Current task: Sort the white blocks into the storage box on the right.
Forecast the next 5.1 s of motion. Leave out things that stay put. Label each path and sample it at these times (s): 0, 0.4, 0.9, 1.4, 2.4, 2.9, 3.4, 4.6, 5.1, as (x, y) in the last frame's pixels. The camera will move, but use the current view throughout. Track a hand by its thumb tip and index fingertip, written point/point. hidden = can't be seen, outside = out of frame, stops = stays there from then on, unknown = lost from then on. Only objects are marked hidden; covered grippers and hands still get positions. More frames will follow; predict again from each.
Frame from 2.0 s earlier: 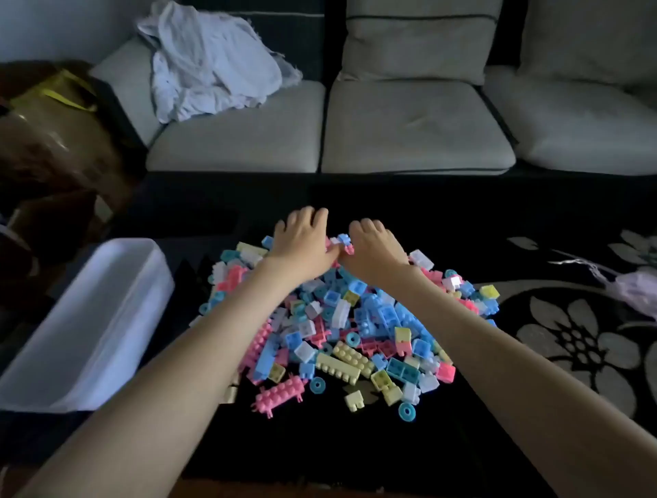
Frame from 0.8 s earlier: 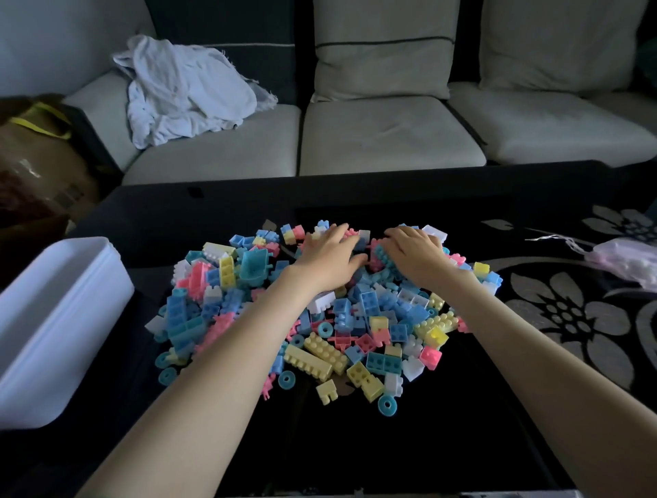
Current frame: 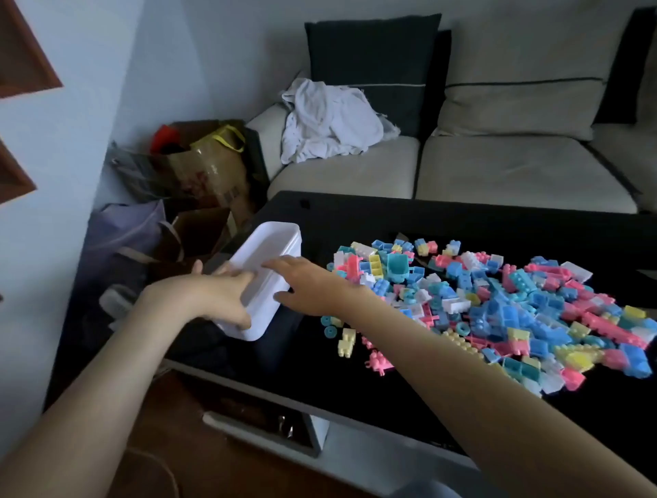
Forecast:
white plastic storage box: (262, 275) (256, 268) (258, 220) (463, 236) outside outside stops
handful of white blocks: hidden hidden hidden hidden hidden hidden hidden (513, 295) (494, 299)
left hand: (246, 324)/(254, 271) (233, 312)/(222, 320) (253, 282)/(255, 276) (479, 291)/(489, 288) outside (577, 298)/(599, 296) (563, 377)/(541, 345) (510, 303)/(517, 286) (487, 298)/(497, 294)
right hand: (275, 292)/(264, 258) (254, 293)/(254, 284) (278, 269)/(257, 231) (484, 252)/(496, 215) outside outside/(643, 302) (612, 347)/(607, 326) (536, 312)/(515, 308) (538, 311)/(526, 293)

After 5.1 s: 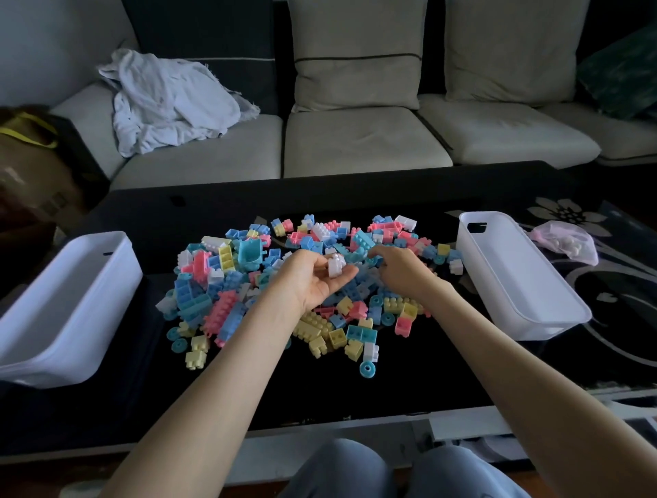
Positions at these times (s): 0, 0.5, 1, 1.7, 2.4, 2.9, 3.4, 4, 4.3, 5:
handful of white blocks: (336, 265) (363, 265) (382, 271) (383, 270) hidden hidden hidden hidden hidden hidden
handful of white blocks: hidden hidden hidden hidden hidden hidden hidden hidden (372, 288) (360, 279)
left hand: (328, 266)/(338, 259) (363, 242)/(369, 256) (382, 258)/(388, 263) (380, 258)/(393, 264) unknown
right hand: (376, 266)/(367, 252) (379, 245)/(367, 239) (443, 274)/(447, 255) (452, 275)/(450, 273) (439, 217)/(435, 226) (539, 215)/(534, 231) (439, 244)/(434, 216) (377, 276)/(367, 265) (368, 289)/(364, 276) (374, 265)/(376, 262)

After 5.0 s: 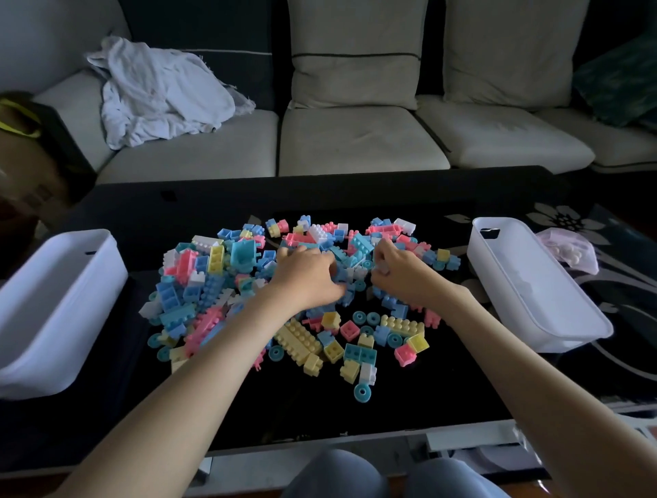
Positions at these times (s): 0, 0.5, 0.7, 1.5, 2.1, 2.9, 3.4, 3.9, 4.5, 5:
handful of white blocks: (358, 284) (350, 278) (355, 276) (373, 263) (382, 329) (370, 334) (465, 249) hidden hidden hidden
handful of white blocks: hidden hidden hidden (331, 257) (333, 314) (321, 316) hidden hidden hidden hidden
left hand: (345, 280)/(332, 273) (325, 264)/(338, 272) (339, 297)/(327, 287) (333, 243)/(334, 251) (348, 295)/(340, 312) (332, 300)/(327, 313) (461, 255)/(456, 257) (537, 283)/(531, 264) (357, 283)/(364, 273) (255, 317)/(252, 311)
right hand: (373, 270)/(376, 267) (365, 276)/(339, 266) (365, 274)/(345, 270) (373, 256)/(370, 250) (370, 323)/(370, 326) (356, 349)/(355, 339) (461, 242)/(466, 252) (539, 266)/(525, 285) (364, 275)/(357, 251) (269, 294)/(270, 283)

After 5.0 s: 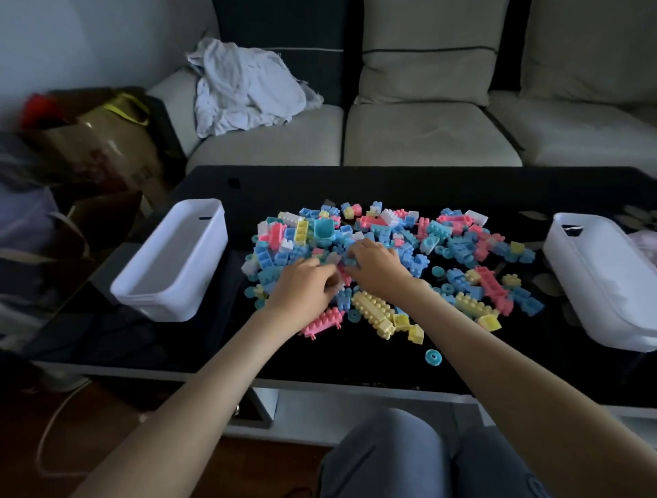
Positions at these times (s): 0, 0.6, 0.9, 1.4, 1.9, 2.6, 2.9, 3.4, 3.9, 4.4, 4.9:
handful of white blocks: hidden (327, 274) (343, 271) (358, 246) (335, 266) (418, 227) (604, 239) hidden hidden hidden hidden
left hand: (338, 281)/(334, 277) (280, 254)/(273, 255) (296, 259)/(308, 262) (312, 274)/(323, 270) (308, 260)/(308, 261) (391, 229)/(386, 222) (578, 252)/(575, 242) (626, 300)/(616, 247) (429, 223)/(458, 196) (406, 258)/(401, 254) (394, 240)/(394, 242)
right hand: (348, 265)/(347, 257) (332, 277)/(315, 267) (338, 270)/(337, 260) (354, 247)/(359, 245) (338, 266)/(332, 250) (422, 225)/(428, 221) (604, 239)/(613, 234) (623, 272)/(604, 242) (508, 259)/(483, 234) (488, 247)/(485, 233) (480, 222)/(481, 233)

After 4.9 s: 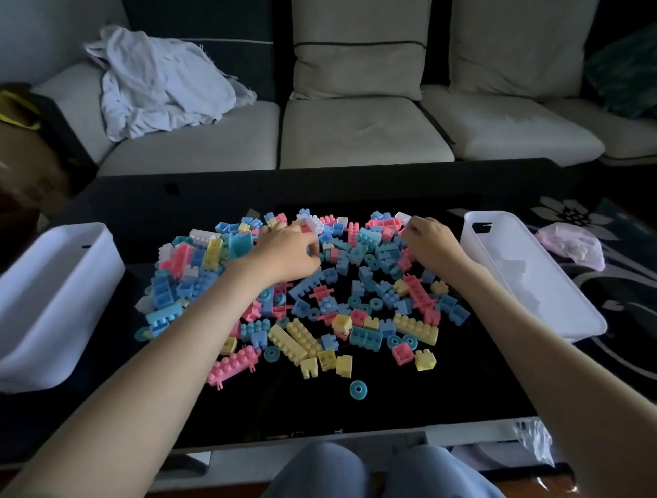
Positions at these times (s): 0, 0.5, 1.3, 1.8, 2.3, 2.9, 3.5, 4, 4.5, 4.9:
handful of white blocks: hidden hidden (351, 251) (343, 244) hidden hidden hidden (401, 209) (482, 229) (568, 265)
handful of white blocks: hidden hidden hidden (331, 237) (332, 242) (325, 241) (339, 238) (350, 236) (424, 239) hidden
left hand: (316, 255)/(318, 256) (319, 241)/(340, 225) (327, 255)/(327, 252) (324, 244)/(333, 242) (335, 228)/(330, 238) (331, 228)/(330, 232) (358, 218)/(355, 227) (361, 229)/(361, 228) (440, 233)/(444, 235) (525, 243)/(528, 248)
right hand: (406, 228)/(408, 239) (360, 263)/(347, 236) (357, 258)/(352, 232) (345, 246)/(350, 245) (381, 226)/(379, 211) (372, 244)/(366, 241) (408, 209)/(411, 197) (406, 212)/(410, 225) (471, 218)/(460, 223) (550, 246)/(545, 241)

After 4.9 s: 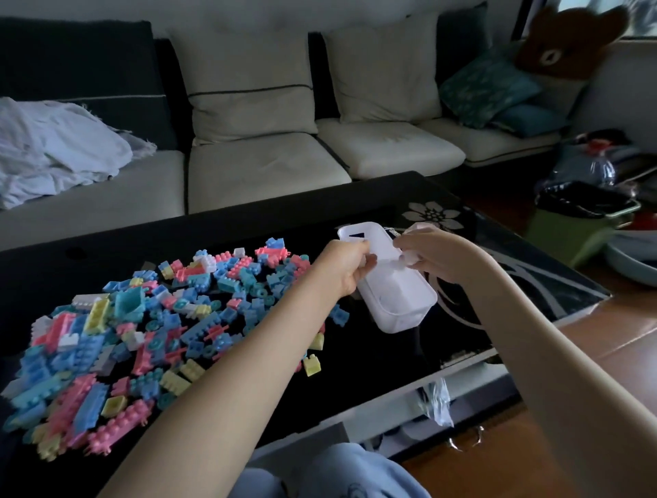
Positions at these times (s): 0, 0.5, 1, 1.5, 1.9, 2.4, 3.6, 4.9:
handful of white blocks: hidden hidden hidden hidden (239, 253) (195, 266) (203, 272) (191, 286)
handful of white blocks: hidden hidden hidden hidden (186, 300) hidden (143, 331) (141, 314)
left hand: (371, 246)/(372, 250) (343, 236)/(324, 219) (149, 270)/(167, 262) (166, 297)/(184, 285) (180, 295)/(185, 288) (198, 293)/(192, 296) (146, 331)/(135, 336) (135, 298)/(135, 315)
right hand: (391, 245)/(391, 241) (377, 238)/(372, 210) (252, 251)/(243, 239) (245, 256)/(236, 247) (238, 254)/(237, 250) (184, 272)/(207, 261) (199, 274)/(197, 263) (180, 275)/(180, 286)

